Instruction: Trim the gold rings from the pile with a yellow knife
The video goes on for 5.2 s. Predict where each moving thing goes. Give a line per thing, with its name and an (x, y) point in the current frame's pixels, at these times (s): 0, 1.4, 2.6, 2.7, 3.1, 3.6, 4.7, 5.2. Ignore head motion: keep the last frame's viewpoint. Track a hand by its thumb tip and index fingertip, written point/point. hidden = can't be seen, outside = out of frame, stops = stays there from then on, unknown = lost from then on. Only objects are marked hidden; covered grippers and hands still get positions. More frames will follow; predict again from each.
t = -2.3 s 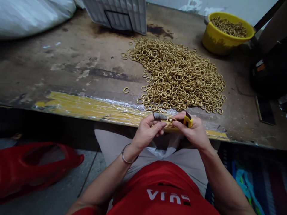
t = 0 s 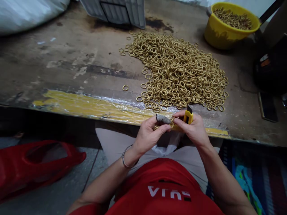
yellow utility knife: (188, 117) (171, 113) (172, 128) (171, 129) (165, 111) (167, 102) (165, 127) (172, 109)
handful of gold rings: (156, 127) (166, 144) hidden hidden hidden (142, 122) hidden hidden
gold ring: hidden hidden (166, 124) (166, 123) (155, 127) hidden hidden hidden
left hand: (170, 125)/(170, 123) (168, 148)/(164, 147) (165, 129)/(164, 130) (164, 130)/(164, 130) (154, 132)/(152, 137) (150, 121)/(150, 119) (157, 125)/(156, 127) (154, 134)/(151, 138)
right hand: (174, 119)/(173, 119) (175, 114)/(171, 113) (180, 130)/(171, 127) (179, 129)/(171, 127) (170, 113)/(166, 111) (156, 107)/(162, 113) (171, 128)/(165, 127) (174, 111)/(171, 111)

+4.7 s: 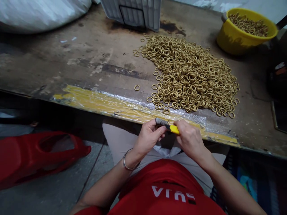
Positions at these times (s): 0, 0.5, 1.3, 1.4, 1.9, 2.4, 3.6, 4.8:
yellow utility knife: (174, 129) (181, 111) (176, 125) (174, 127) (171, 129) (186, 117) (161, 106) (188, 117)
handful of gold rings: hidden hidden hidden hidden hidden hidden (149, 140) (162, 133)
left hand: (168, 127)/(166, 128) (166, 135)/(162, 138) (164, 129)/(163, 130) (164, 129)/(162, 130) (163, 132)/(160, 133) (189, 167)/(181, 168) (151, 133)/(153, 136) (174, 123)/(172, 124)
right hand: (180, 130)/(174, 129) (183, 114)/(181, 114) (169, 125)/(168, 128) (173, 127)/(168, 126) (177, 128)/(172, 127) (189, 120)/(188, 119) (167, 108)/(164, 108) (175, 119)/(172, 114)

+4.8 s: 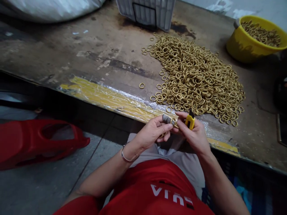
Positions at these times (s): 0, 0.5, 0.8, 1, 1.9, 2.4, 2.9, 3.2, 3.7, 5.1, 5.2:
yellow utility knife: (190, 121) (192, 122) (183, 130) (180, 130) (190, 127) (191, 132) (180, 136) (179, 135) (169, 113) (179, 125) (186, 117)
handful of gold rings: (163, 134) hidden hidden hidden hidden (159, 143) (157, 142) (155, 141) (152, 139) (156, 134) (158, 148)
gold ring: hidden hidden hidden hidden (172, 132) (173, 132) (175, 129) (175, 128) (162, 130) hidden hidden
gold ring: hidden hidden hidden hidden hidden hidden hidden hidden hidden (170, 131) (173, 147)
left hand: (176, 126)/(174, 126) (177, 129)/(175, 130) (177, 128)/(173, 130) (176, 129)/(172, 131) (171, 139)/(169, 137) (174, 134)/(171, 137) (176, 134)/(173, 136) (175, 135)/(172, 136) (158, 130)/(160, 132) (171, 141)/(166, 141) (171, 149)/(165, 149)
right hand: (177, 121)/(175, 117) (178, 121)/(175, 122) (185, 130)/(177, 126) (189, 132)/(181, 127) (175, 128)/(174, 128) (176, 132)/(176, 129) (185, 136)/(177, 132) (186, 133)/(179, 129) (176, 116)/(171, 115) (188, 126)/(183, 125) (189, 123)/(184, 121)

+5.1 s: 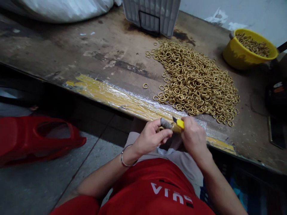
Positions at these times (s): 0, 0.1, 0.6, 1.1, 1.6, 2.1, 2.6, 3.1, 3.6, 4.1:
yellow utility knife: (179, 124) (187, 116) (151, 102) (172, 111) (174, 127) (170, 108) (176, 101) (185, 118) (176, 129) (163, 104)
handful of gold rings: (161, 129) (162, 141) (143, 130) (147, 131) (158, 125) (161, 135) (150, 122) (158, 127) (161, 127) (164, 138)
gold ring: (173, 126) (176, 140) hidden hidden hidden hidden hidden hidden hidden hidden
gold ring: hidden hidden hidden (158, 114) (171, 120) (170, 135) hidden hidden hidden hidden
gold ring: hidden hidden hidden hidden hidden hidden (166, 107) (172, 125) (174, 123) (171, 139)
left hand: (175, 135)/(170, 136) (175, 142)/(169, 142) (148, 120)/(151, 124) (158, 117)/(160, 118) (173, 125)/(167, 126) (173, 141)/(167, 141) (161, 121)/(159, 122) (170, 127)/(169, 128) (173, 127)/(169, 129) (174, 144)/(170, 138)
right hand: (188, 125)/(184, 124) (189, 121)/(185, 120) (157, 100)/(156, 102) (161, 111)/(163, 115) (179, 127)/(173, 125) (174, 110)/(170, 108) (166, 106)/(169, 110) (175, 117)/(177, 126) (180, 126)/(177, 127) (168, 107)/(166, 106)

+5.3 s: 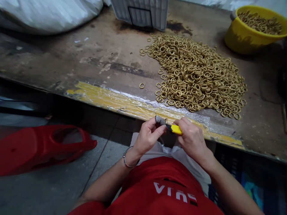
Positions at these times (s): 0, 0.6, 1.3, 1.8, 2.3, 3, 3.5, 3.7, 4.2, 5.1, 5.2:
yellow utility knife: (176, 129) (195, 109) (203, 110) (230, 112) (216, 121) (221, 118) (215, 127) (206, 134) (220, 126) (225, 118) (222, 120)
pile of gold rings: (197, 73) (197, 73) (203, 75) (198, 77) (195, 74) stops
gold ring: hidden hidden hidden hidden hidden (201, 119) (204, 123) (205, 124) (206, 160) hidden hidden
left hand: (167, 127)/(167, 128) (155, 128)/(156, 128) (179, 87)/(179, 83) (189, 101)/(189, 100) (186, 127)/(184, 125) (197, 121)/(193, 120) (209, 125)/(203, 128) (209, 129)/(200, 130) (206, 160)/(196, 160) (201, 119)/(196, 121) (201, 118)/(198, 121)
right hand: (179, 128)/(173, 127) (201, 114)/(193, 110) (211, 114)/(207, 103) (233, 117)/(235, 108) (214, 121)/(209, 115) (206, 116)/(206, 118) (204, 124)/(201, 125) (209, 134)/(202, 128) (218, 128)/(214, 126) (211, 113)/(208, 119) (208, 116)/(205, 120)

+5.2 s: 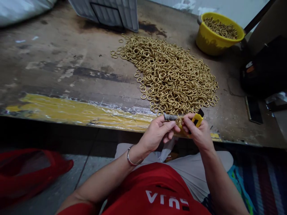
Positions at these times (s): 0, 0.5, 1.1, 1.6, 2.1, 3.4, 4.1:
yellow utility knife: (197, 120) (185, 131) (200, 125) (192, 133) (188, 129) (193, 125) (178, 137)
handful of gold rings: hidden hidden (166, 136) (163, 136) (161, 135) (156, 148) (163, 146)
gold ring: (179, 122) (179, 126) (178, 133) hidden hidden hidden hidden
gold ring: hidden hidden hidden (174, 132) (175, 140) (168, 142) hidden
left hand: (177, 122)/(176, 124) (180, 129)/(176, 131) (180, 141)/(175, 143) (172, 134)/(170, 134) (169, 139)/(169, 131) (166, 149)/(161, 151) (169, 138)/(166, 142)
right hand: (184, 118)/(183, 122) (185, 129)/(178, 127) (189, 123)/(188, 127) (177, 134)/(177, 133) (176, 135)/(176, 134) (193, 127)/(190, 129) (175, 137)/(173, 136)

